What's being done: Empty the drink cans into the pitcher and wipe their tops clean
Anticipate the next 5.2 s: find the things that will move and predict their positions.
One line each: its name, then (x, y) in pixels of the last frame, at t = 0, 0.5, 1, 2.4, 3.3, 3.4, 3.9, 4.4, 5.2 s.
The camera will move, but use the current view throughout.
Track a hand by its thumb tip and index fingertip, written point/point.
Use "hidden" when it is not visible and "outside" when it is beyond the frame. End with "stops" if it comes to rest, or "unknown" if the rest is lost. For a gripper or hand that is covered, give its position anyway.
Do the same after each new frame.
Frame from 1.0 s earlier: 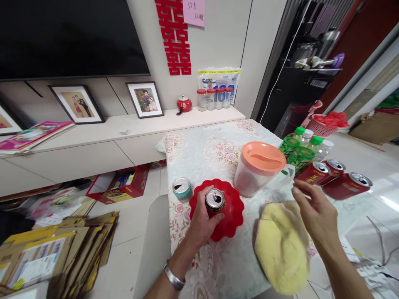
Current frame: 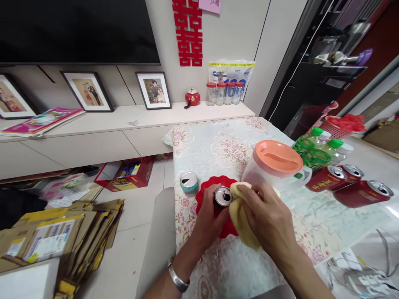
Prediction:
yellow cloth: (244, 219) (250, 248) (250, 232) (240, 239) (232, 240) (231, 240) (238, 234) (233, 237) (235, 239)
left hand: (230, 206)/(221, 186) (231, 207)/(222, 187) (231, 207)/(222, 187) (229, 208)/(221, 187) (227, 206)/(220, 186) (225, 205)/(218, 184) (226, 208)/(218, 190) (221, 206)/(219, 187) (224, 208)/(218, 188)
right hand: (248, 196)/(239, 191) (246, 203)/(236, 206) (252, 198)/(241, 192) (237, 208)/(229, 210) (238, 206)/(231, 206) (237, 206)/(230, 206) (240, 196)/(232, 188) (232, 197)/(224, 195) (240, 201)/(232, 190)

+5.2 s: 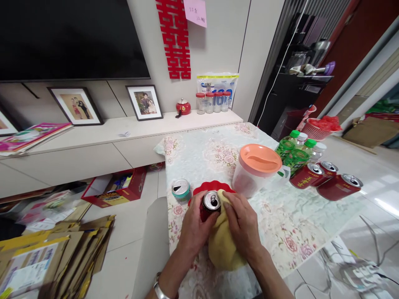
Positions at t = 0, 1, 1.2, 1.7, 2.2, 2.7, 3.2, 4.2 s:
yellow cloth: (223, 239) (224, 245) (225, 241) (227, 240) (226, 245) (228, 236) (228, 246) (229, 242)
right hand: (228, 202)/(221, 193) (226, 203)/(218, 197) (230, 203)/(222, 195) (222, 195)/(214, 196) (224, 201)/(217, 197) (226, 193)/(219, 189) (223, 202)/(217, 200) (223, 198)/(217, 200)

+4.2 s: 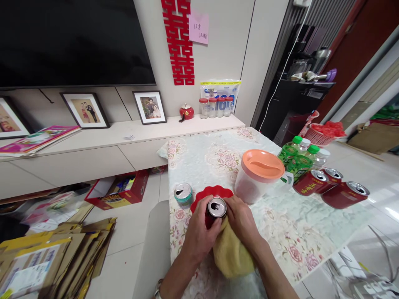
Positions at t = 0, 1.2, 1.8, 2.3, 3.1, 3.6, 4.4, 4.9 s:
open red drink can: (216, 212) (217, 212) (215, 211) (215, 212) (214, 210) (214, 211) (214, 210) (219, 223)
yellow cloth: (231, 249) (233, 249) (229, 257) (233, 241) (229, 256) (233, 241) (227, 259) (233, 262)
left hand: (216, 219)/(215, 198) (217, 220)/(216, 199) (219, 215)/(212, 195) (218, 219)/(215, 201) (217, 215)/(211, 194) (218, 218)/(214, 200) (224, 215)/(212, 195) (229, 231)/(222, 204)
right hand: (225, 203)/(219, 205) (225, 200)/(219, 202) (230, 209)/(223, 205) (225, 194)/(218, 196) (230, 209)/(224, 205) (224, 193)/(217, 195) (231, 215)/(222, 205) (237, 221)/(228, 209)

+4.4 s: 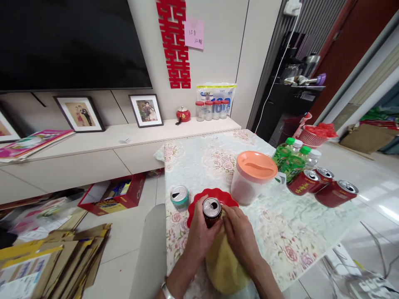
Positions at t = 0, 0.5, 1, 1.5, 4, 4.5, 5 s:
open red drink can: (211, 213) (216, 225) (226, 243) (219, 240) (213, 235) (210, 236) (218, 240)
yellow cloth: (224, 262) (228, 263) (247, 271) (235, 286) hidden (227, 273) (244, 264)
left hand: (221, 217)/(208, 197) (226, 232)/(219, 206) (231, 253)/(226, 218) (228, 245)/(216, 215) (226, 244)/(209, 213) (222, 241)/(203, 214) (233, 258)/(213, 220)
right hand: (227, 216)/(219, 207) (233, 223)/(224, 211) (236, 214)/(226, 214) (233, 229)/(223, 225) unknown

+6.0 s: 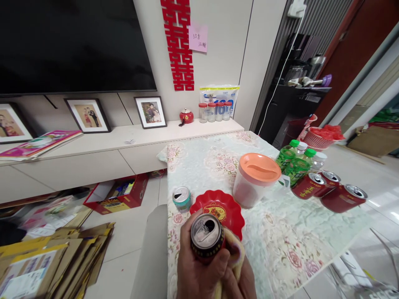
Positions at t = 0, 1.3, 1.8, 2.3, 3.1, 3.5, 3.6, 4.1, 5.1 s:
open red drink can: (206, 238) (219, 243) (217, 242) (218, 243) (215, 215) (214, 215) (212, 214) (208, 214) (207, 215)
yellow cloth: (232, 262) hidden (243, 266) (239, 262) (235, 256) (233, 263) (231, 263) (229, 260) (225, 260)
left hand: (225, 247)/(199, 216) (241, 262)/(213, 217) (237, 251)/(214, 221) (231, 263)/(218, 220) (225, 223)/(215, 199) (221, 216)/(214, 200) (219, 215)/(210, 198) (215, 216)/(209, 202) (212, 216)/(208, 199)

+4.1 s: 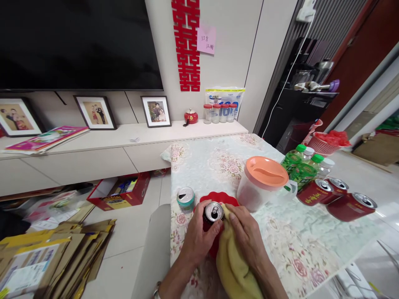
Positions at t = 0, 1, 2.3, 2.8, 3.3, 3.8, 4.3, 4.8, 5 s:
open red drink can: (213, 216) (212, 217) (213, 219) (213, 219) (213, 219) (213, 220) (215, 221) stops
yellow cloth: (233, 264) (229, 264) (228, 264) (228, 261) (230, 266) (226, 272) (227, 274) (226, 277) (226, 277)
left hand: (220, 219)/(214, 204) (217, 218)/(212, 201) (217, 223)/(214, 204) (218, 223)/(213, 203) (218, 222)/(214, 203) (222, 224)/(214, 206) (222, 234)/(218, 205) (225, 229)/(219, 207) (221, 237)/(221, 207)
right hand: (230, 213)/(223, 206) (227, 218)/(218, 208) (231, 227)/(222, 211) (229, 212)/(219, 204) (230, 220)/(217, 210) (232, 234)/(219, 225) (231, 230)/(220, 224) (228, 234)/(218, 231) (229, 233)/(220, 232)

